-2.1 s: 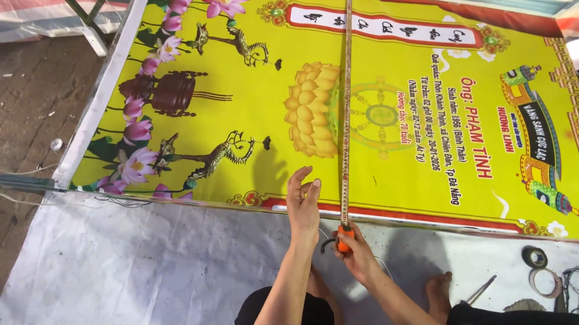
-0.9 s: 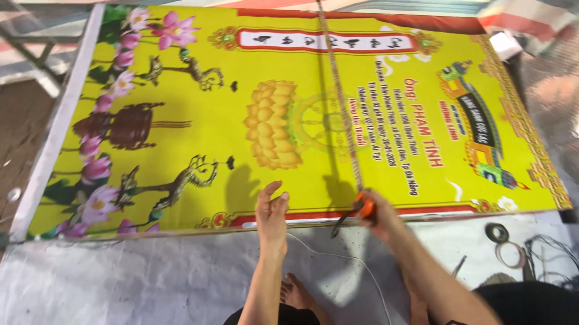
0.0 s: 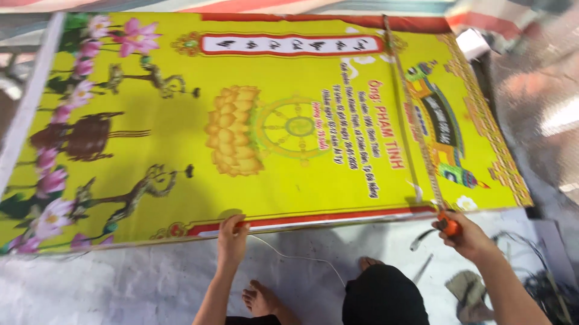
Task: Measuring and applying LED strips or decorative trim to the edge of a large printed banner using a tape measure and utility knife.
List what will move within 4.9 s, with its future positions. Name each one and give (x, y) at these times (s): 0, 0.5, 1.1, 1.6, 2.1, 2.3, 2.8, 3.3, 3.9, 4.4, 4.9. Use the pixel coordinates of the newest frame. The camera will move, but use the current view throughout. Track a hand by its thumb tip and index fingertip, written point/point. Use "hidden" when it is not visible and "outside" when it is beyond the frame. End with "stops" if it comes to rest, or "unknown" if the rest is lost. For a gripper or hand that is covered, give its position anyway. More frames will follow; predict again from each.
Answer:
orange tape measure: (449, 225) (451, 229) (449, 227) (481, 211) (503, 230) (503, 233) (503, 228) (386, 182) (223, 230) (198, 247) (163, 240)
left hand: (248, 227)/(244, 218) (251, 228)/(248, 219) (250, 228)/(248, 221) (248, 226)/(246, 218) (245, 225)/(244, 219) (243, 224)/(243, 219) (247, 222)/(245, 216) (251, 226)/(246, 215) (213, 213)/(217, 212) (193, 224)/(202, 222) (155, 225)/(165, 228)
right hand: (450, 212)/(441, 213) (457, 215)/(448, 214) (445, 211)/(439, 214) (484, 198)/(476, 201) (504, 215)/(494, 218) (504, 220)/(495, 222) (499, 212)/(493, 215) (378, 163)/(383, 173) (215, 214)/(225, 214) (180, 233)/(197, 228) (281, 263)/(272, 272)

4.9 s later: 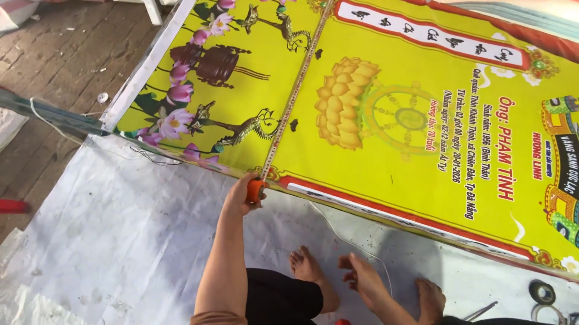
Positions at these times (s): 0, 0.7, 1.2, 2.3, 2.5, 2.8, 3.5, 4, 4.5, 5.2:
orange tape measure: (255, 190) (246, 193) (246, 185) (173, 176) (168, 180) (172, 186) (170, 189) (191, 186) (301, 198) (373, 249)
left hand: (254, 173)/(259, 180) (247, 171)/(252, 183) (245, 165)/(250, 173) (174, 156)/(179, 164) (165, 159)/(173, 165) (170, 170)/(173, 177) (172, 170)/(174, 178) (194, 167)/(200, 175) (307, 183)/(309, 187) (374, 231)/(376, 234)
right hand: (353, 255)/(340, 261) (350, 269)/(337, 272) (348, 270)/(336, 274) (360, 284)/(350, 289) (364, 285)/(354, 290) (366, 290)/(357, 294) (361, 288)/(353, 293) (359, 283)/(350, 287) (359, 282)/(349, 285) (389, 263)/(391, 246)

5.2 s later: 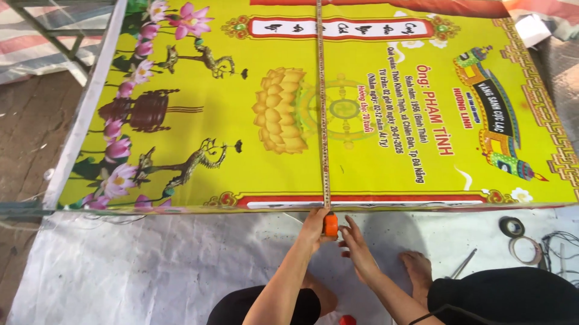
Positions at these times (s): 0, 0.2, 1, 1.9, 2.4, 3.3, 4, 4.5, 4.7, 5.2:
orange tape measure: (330, 225) (332, 227) (332, 224) (372, 219) (403, 217) (407, 226) (418, 223) (424, 220) (424, 222) (420, 213)
left hand: (325, 208)/(330, 211) (326, 212)/(333, 214) (326, 207)/(327, 220) (308, 204)/(309, 197) (327, 197)/(328, 191) stops
right hand: (344, 232)/(346, 217) (337, 234)/(339, 217) (323, 218)/(337, 218) (360, 204)/(367, 205) (394, 202)/(398, 203) (411, 214)/(410, 200) (415, 206)/(415, 206) (425, 206)/(423, 195) (421, 208)/(421, 197) (416, 199)/(412, 199)

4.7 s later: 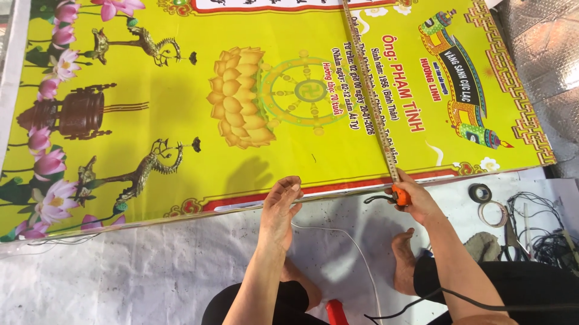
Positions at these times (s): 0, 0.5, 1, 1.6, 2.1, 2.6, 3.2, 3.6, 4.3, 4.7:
orange tape measure: (401, 196) (397, 188) (376, 213) (410, 199) (400, 211) (351, 233) (340, 265) (441, 213) (441, 220) (454, 222)
left hand: (297, 186)/(298, 178) (298, 185)/(299, 177) (272, 173)/(266, 165) (246, 177)/(250, 175) (244, 175)/(248, 172) (266, 177)/(273, 175) (229, 169)/(237, 166) (173, 197)/(175, 197) (324, 202)/(319, 204) (320, 197)/(307, 204)
right hand: (398, 182)/(397, 170) (392, 174)/(389, 174) (370, 208)/(361, 198) (404, 208)/(388, 187) (400, 228)/(380, 204) (347, 245)/(336, 219) (338, 268)/(324, 253) (434, 229)/(423, 201) (442, 232)/(425, 199) (456, 230)/(443, 199)

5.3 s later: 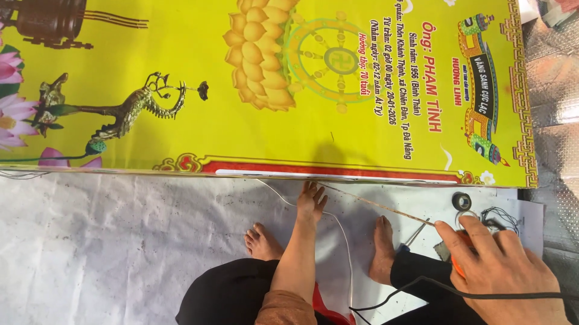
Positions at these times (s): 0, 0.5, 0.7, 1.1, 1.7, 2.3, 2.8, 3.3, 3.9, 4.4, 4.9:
orange tape measure: (460, 264) (354, 189) (343, 194) (340, 192) (344, 197) (346, 198) (349, 202) (356, 214) (402, 215) (436, 272) (493, 267)
left hand: (314, 190)/(308, 178) (314, 186)/(310, 177) (311, 183)/(311, 176) (315, 183)/(311, 176) (310, 181)/(311, 178) (316, 188)/(310, 178) (319, 194)/(311, 181) (318, 196)/(307, 183) (339, 213)/(327, 208) (370, 201)/(364, 191) (453, 192)/(461, 182)
right hand: (461, 258)/(446, 223) (356, 200)/(341, 174) (347, 201)/(326, 177) (346, 202)/(333, 170) (336, 194)/(337, 173) (344, 191)/(340, 178) (343, 203)/(340, 180) (355, 214)/(354, 204) (399, 223)/(401, 213) (427, 270)/(422, 251) (489, 285)/(475, 244)

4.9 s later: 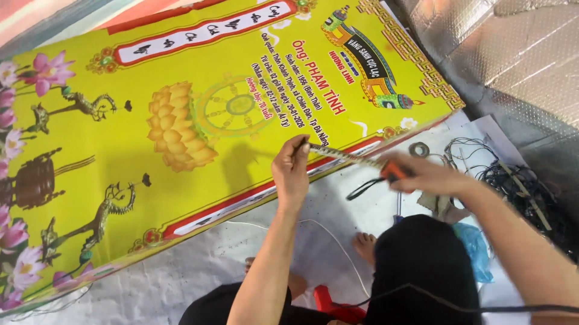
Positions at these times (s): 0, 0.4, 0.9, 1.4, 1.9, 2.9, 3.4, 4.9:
orange tape measure: (396, 173) (367, 210) (333, 184) (327, 185) (321, 180) (321, 178) (321, 179) (404, 172)
left hand: (306, 148)/(308, 137) (330, 147)/(329, 143) (341, 147)/(342, 141) (336, 147)/(337, 141) (335, 146)/(335, 147) (333, 147)/(333, 147) (334, 145)/(335, 146) (319, 202)/(317, 193)
right hand: (396, 190)/(379, 164) (356, 201)/(352, 200) (330, 172)/(330, 177) (325, 173)/(325, 178) (316, 177)/(316, 178) (317, 175)/(314, 176) (317, 175)/(314, 174) (397, 177)/(397, 159)

